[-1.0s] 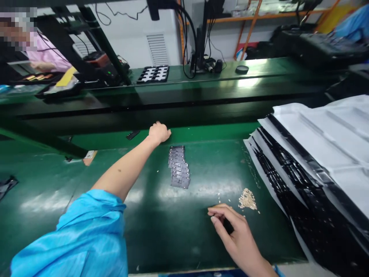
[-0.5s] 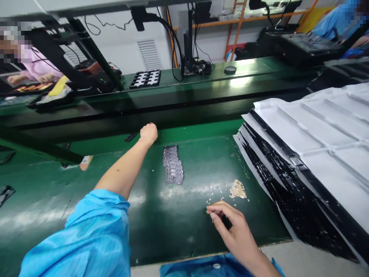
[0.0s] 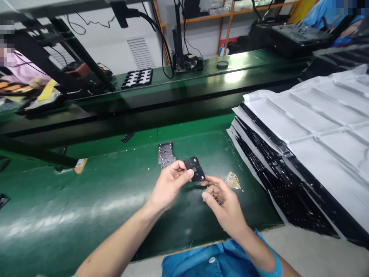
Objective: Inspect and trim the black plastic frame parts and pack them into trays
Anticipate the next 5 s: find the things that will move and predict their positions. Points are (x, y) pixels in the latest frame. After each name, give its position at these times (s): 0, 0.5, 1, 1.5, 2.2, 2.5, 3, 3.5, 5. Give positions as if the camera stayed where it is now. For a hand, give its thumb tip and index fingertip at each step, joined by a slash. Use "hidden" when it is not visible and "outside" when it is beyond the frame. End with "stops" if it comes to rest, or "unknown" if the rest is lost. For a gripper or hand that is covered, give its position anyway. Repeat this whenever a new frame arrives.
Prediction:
black plastic frame part: (194, 169) (207, 187) (209, 191) (209, 190) (209, 189) (210, 188) (206, 191) (207, 190) (209, 188)
left hand: (196, 172)/(189, 174) (205, 191)/(203, 201) (208, 196)/(208, 206) (207, 194)/(207, 205) (207, 194)/(207, 205) (207, 190)/(208, 201) (197, 185)/(199, 198) (197, 186)/(198, 198) (199, 182)/(200, 194)
right hand: (205, 192)/(204, 181) (216, 187)/(212, 192) (220, 186)/(213, 191) (219, 186)/(211, 190) (218, 187)/(211, 190) (217, 189)/(212, 187) (214, 193)/(206, 190) (214, 194)/(206, 189) (216, 190)/(209, 186)

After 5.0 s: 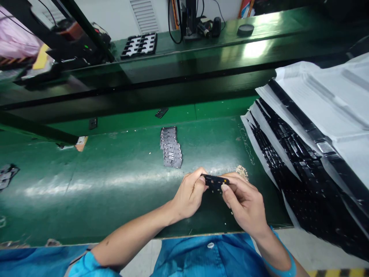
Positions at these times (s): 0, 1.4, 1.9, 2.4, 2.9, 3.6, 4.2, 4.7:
black plastic frame part: (215, 182) (215, 179) (216, 187) (216, 190) (216, 190) (210, 192) stops
left hand: (205, 174)/(204, 188) (212, 180)/(211, 194) (212, 189)/(212, 206) (213, 192)/(212, 209) (214, 192)/(213, 209) (201, 185)/(204, 200) (198, 184)/(201, 200) (201, 191)/(203, 203)
right hand: (224, 186)/(216, 181) (225, 180)/(217, 172) (227, 182)/(220, 181) (228, 186)/(220, 184) (228, 185)/(221, 188) (219, 188)/(213, 188) stops

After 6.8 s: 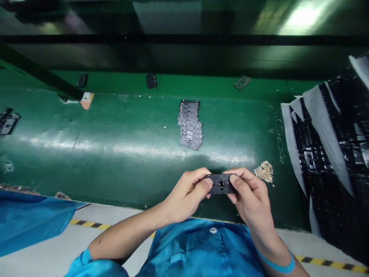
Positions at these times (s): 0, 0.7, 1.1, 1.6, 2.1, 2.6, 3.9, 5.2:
black plastic frame part: (221, 184) (213, 180) (209, 175) (192, 145) (192, 148) stops
black plastic frame part: (152, 81) (152, 81) (152, 81) (152, 81) (165, 74) (172, 70) hidden (310, 210)
left hand: (212, 178)/(209, 193) (205, 173)/(203, 177) (199, 168)/(200, 171) (179, 134)/(180, 132) (175, 85)/(176, 80) (183, 88)/(174, 76) unknown
right hand: (230, 174)/(223, 177) (223, 175)/(217, 175) (219, 180)/(215, 171) (224, 180)/(221, 170) (229, 179)/(223, 172) (235, 185)/(225, 181) (260, 199)/(254, 197) (259, 181)/(250, 182)

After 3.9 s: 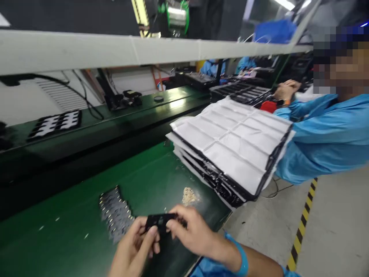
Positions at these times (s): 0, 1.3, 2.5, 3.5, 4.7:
black plastic frame part: (161, 223) (123, 223) (128, 219) (129, 220) (115, 233)
right hand: (168, 224)/(168, 226) (162, 213)/(162, 217) (166, 213)/(162, 222) (167, 214)/(160, 221) (164, 222)/(161, 230)

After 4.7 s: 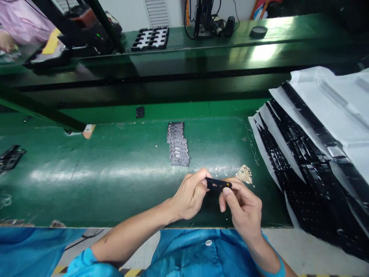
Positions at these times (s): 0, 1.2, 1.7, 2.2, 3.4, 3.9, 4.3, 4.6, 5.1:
black plastic frame part: (218, 185) (231, 179) (223, 176) (219, 183) (214, 192) (213, 192) (213, 193) (212, 194) (210, 193)
left hand: (206, 177)/(209, 189) (213, 182)/(218, 185) (218, 175)/(217, 184) (215, 181)/(210, 197) (204, 184)/(202, 198) (203, 186)/(204, 198) (203, 186)/(206, 197) (201, 186)/(206, 195) (199, 183)/(205, 194)
right hand: (226, 188)/(220, 192) (242, 180)/(238, 185) (242, 183)/(234, 175) (227, 182)/(221, 177) (222, 188)/(215, 188) (221, 189)/(214, 188) (221, 189)/(214, 187) (219, 190)/(213, 188) (215, 189)/(210, 188)

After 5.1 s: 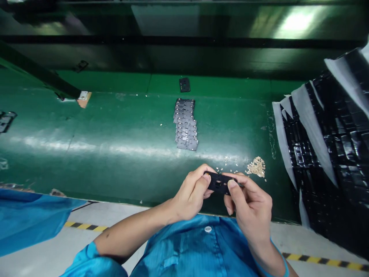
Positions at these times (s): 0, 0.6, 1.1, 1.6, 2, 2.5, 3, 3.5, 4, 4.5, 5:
black plastic frame part: (220, 183) (218, 183) (215, 182) (206, 181) (197, 165) (187, 150) stops
black plastic frame part: (184, 85) (184, 85) (184, 85) (184, 85) (184, 85) (184, 85) (203, 75) (218, 68) (228, 195) (248, 198) (248, 188)
left hand: (210, 172)/(215, 184) (207, 170)/(210, 183) (203, 175)/(205, 184) (197, 171)/(198, 184) (188, 159)/(192, 159) (177, 139)/(178, 133) (219, 86)/(210, 77) (214, 82)/(217, 82) (234, 182)/(227, 171) (223, 182)/(216, 190) (227, 181)/(218, 188)
right hand: (229, 180)/(222, 178) (225, 189)/(220, 178) (222, 180)/(215, 174) (215, 178)/(208, 173) (208, 171)/(206, 159) (217, 172)/(213, 163) (228, 175)/(220, 172) (235, 179)/(230, 172) (235, 176)/(235, 172) (237, 176)/(228, 178) (238, 177)/(229, 178)

